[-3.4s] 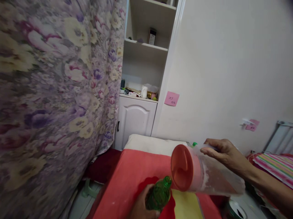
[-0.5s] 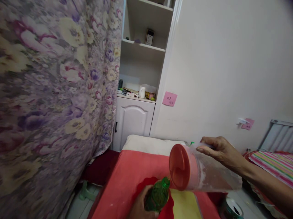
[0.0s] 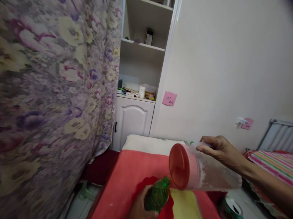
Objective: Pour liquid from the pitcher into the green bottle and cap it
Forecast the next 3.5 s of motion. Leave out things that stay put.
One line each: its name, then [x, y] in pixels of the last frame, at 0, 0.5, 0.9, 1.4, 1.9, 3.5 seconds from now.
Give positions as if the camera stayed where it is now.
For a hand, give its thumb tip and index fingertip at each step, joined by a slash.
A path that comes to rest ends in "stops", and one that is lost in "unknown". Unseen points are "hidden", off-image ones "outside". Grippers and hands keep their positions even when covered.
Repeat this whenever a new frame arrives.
clear pitcher with orange lid: [205, 171] [205, 171] [205, 171] [204, 171] [204, 172] [199, 179]
right hand: [196, 147]/[206, 154] [196, 147]/[206, 154] [195, 147]/[205, 154] [194, 147]/[204, 154] [194, 148]/[205, 155] [198, 153]/[204, 162]

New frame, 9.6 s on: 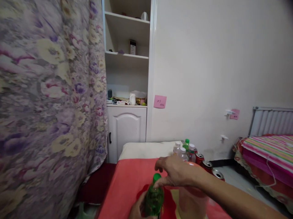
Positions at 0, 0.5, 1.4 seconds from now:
right hand: [156, 185]/[155, 173] [159, 185]/[153, 176] [156, 188]/[149, 178]

